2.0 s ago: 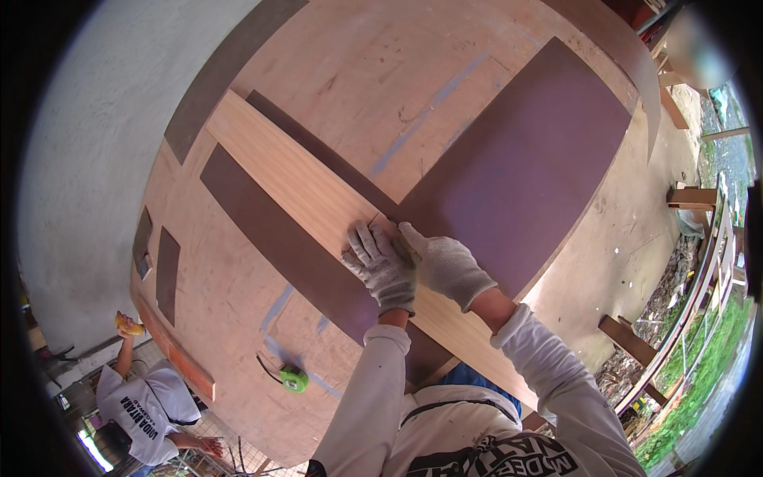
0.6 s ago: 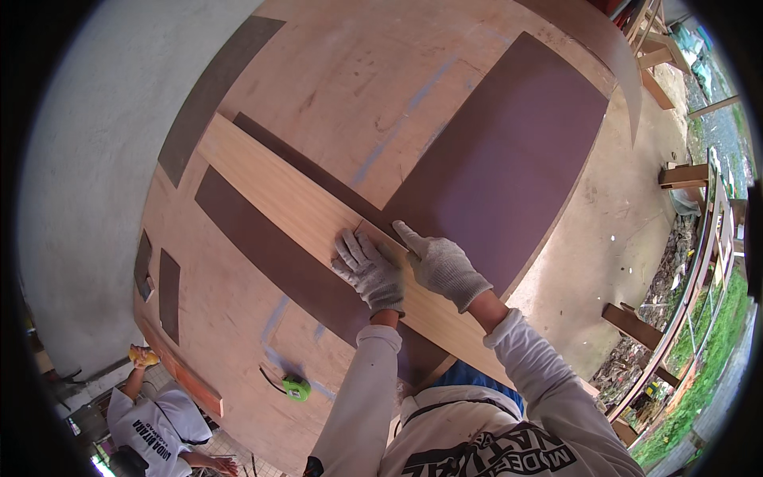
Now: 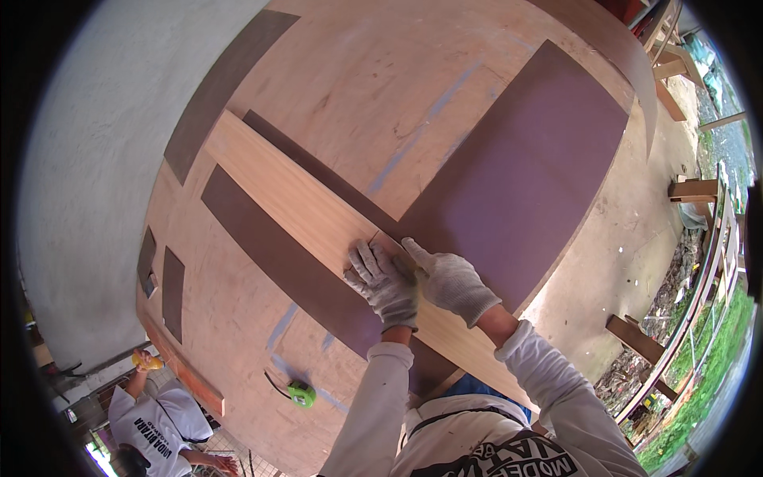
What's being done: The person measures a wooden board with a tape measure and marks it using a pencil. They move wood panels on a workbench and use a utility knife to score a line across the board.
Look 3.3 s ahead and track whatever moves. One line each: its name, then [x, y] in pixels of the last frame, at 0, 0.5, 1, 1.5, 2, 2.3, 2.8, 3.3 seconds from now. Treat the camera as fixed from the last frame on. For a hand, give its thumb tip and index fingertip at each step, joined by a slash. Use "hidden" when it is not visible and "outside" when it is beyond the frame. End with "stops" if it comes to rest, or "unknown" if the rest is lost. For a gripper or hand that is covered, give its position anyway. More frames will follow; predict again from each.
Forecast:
long light wooden board: [427, 320] [426, 321] [430, 312] [436, 307] [445, 306] [503, 352] [522, 387] [509, 364]
utility knife: [410, 259] [408, 260] [402, 254] [548, 359] [592, 439] [604, 447] [631, 421] [643, 326]
left hand: [398, 259]/[374, 245] [400, 258]/[375, 244] [401, 259]/[375, 244] [389, 250]/[369, 239] [407, 255]/[378, 241] [512, 332]/[500, 317] [571, 375]/[560, 365] [575, 374]/[566, 371]
right hand: [421, 278]/[413, 242] [421, 278]/[413, 242] [418, 263]/[405, 241] [555, 371]/[542, 346] [581, 442]/[586, 435] [595, 451]/[598, 447] [622, 433]/[627, 422] [638, 342]/[639, 335]

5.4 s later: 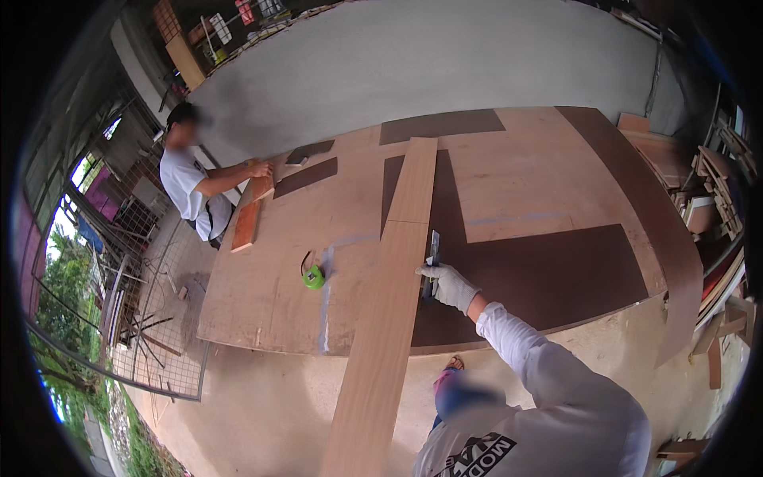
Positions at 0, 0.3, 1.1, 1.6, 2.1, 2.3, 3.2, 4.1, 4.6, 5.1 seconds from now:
long light wooden board: [391, 304] [383, 253] [414, 210] [411, 185] [416, 189] [411, 190] [431, 243] [432, 211] [427, 203] [429, 209]
utility knife: [432, 262] [417, 258] [455, 245] [464, 221] [460, 227] [456, 229] [459, 274] [472, 244] [462, 237] [470, 278]
left hand: [322, 441]/[332, 441] [314, 357]/[320, 363] [351, 260]/[350, 266] [362, 252]/[362, 257] [361, 253]/[360, 258] [350, 250]/[350, 255] [273, 238]/[272, 241] [354, 251]/[357, 222] [366, 267]/[377, 234] [380, 257]/[386, 224]
right hand: [423, 270]/[423, 268] [404, 260]/[408, 263] [440, 239]/[443, 243] [453, 217]/[454, 223] [446, 226]/[449, 228] [444, 227]/[447, 229] [446, 278]/[449, 277] [458, 248]/[463, 247] [449, 244]/[456, 246] [460, 274]/[464, 276]

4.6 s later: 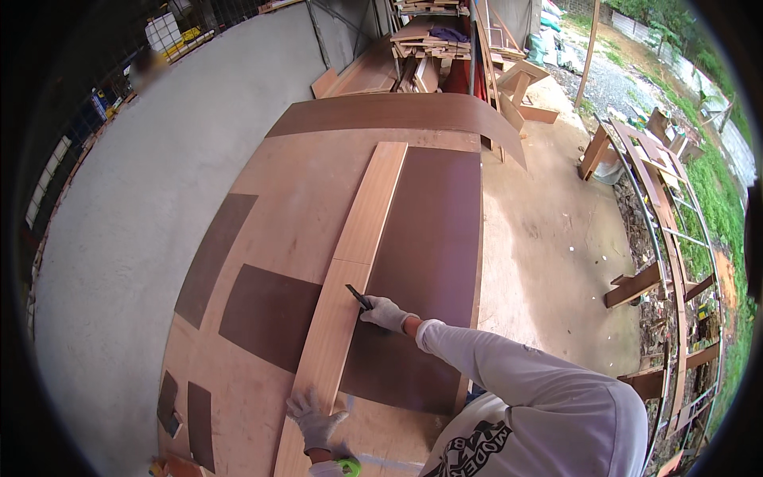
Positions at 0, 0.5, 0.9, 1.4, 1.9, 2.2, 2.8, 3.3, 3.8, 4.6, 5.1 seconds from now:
long light wooden board: [335, 316] [336, 318] [316, 360] [353, 317] [353, 317] [353, 317] [353, 317] [365, 293] [363, 294] [346, 269] [349, 258]
utility knife: [361, 299] [414, 307] [501, 245] [474, 191] [456, 222] [482, 226] [419, 280] [451, 183] [410, 148] [410, 143] [410, 142]
green tape measure: [348, 467] [348, 467] [348, 467] [342, 456] [343, 475] outside outside outside stops
left hand: [348, 414]/[312, 389] [344, 395]/[305, 374] [367, 320]/[334, 311] [346, 437]/[328, 465] [353, 471]/outside outside outside [369, 433]/[358, 451] [375, 412]/[360, 437] [311, 371]/[291, 365] [317, 359]/[297, 364]
right hand: [364, 316]/[368, 311] [406, 315]/[408, 312] [495, 247]/[487, 238] [467, 192]/[466, 192] [455, 227]/[444, 226] [477, 229]/[472, 229] [416, 282]/[404, 287] [442, 183]/[437, 183] [415, 153]/[402, 146] stops

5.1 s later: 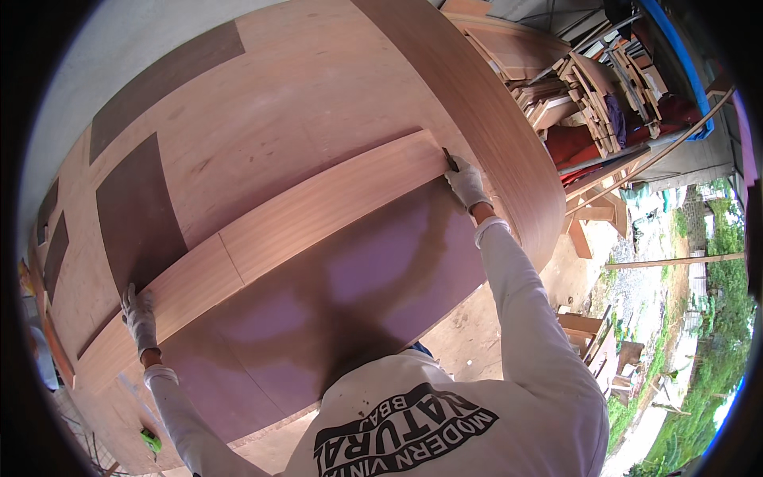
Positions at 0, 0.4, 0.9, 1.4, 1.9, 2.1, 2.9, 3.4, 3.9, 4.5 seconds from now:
long light wooden board: [209, 272] [230, 259] [234, 249] [221, 268] [198, 285] [192, 286] [157, 336] stops
utility knife: [452, 162] [431, 136] [432, 136] [430, 133] [436, 135] [432, 132] [286, 291] [223, 294] [220, 300] [216, 304]
left hand: [152, 296]/[134, 284] [228, 317]/[202, 263] [260, 284]/[250, 221] [263, 280]/[256, 221] [298, 259]/[286, 225] [250, 259]/[223, 228] [243, 320]/[222, 326] stops
right hand: [445, 171]/[450, 155] [432, 148]/[429, 134] [431, 149]/[425, 129] [431, 144]/[424, 125] [435, 144]/[423, 126] [430, 144]/[419, 126] [287, 302]/[279, 291] [236, 291]/[213, 287] [235, 295]/[211, 294] [236, 293]/[215, 295]

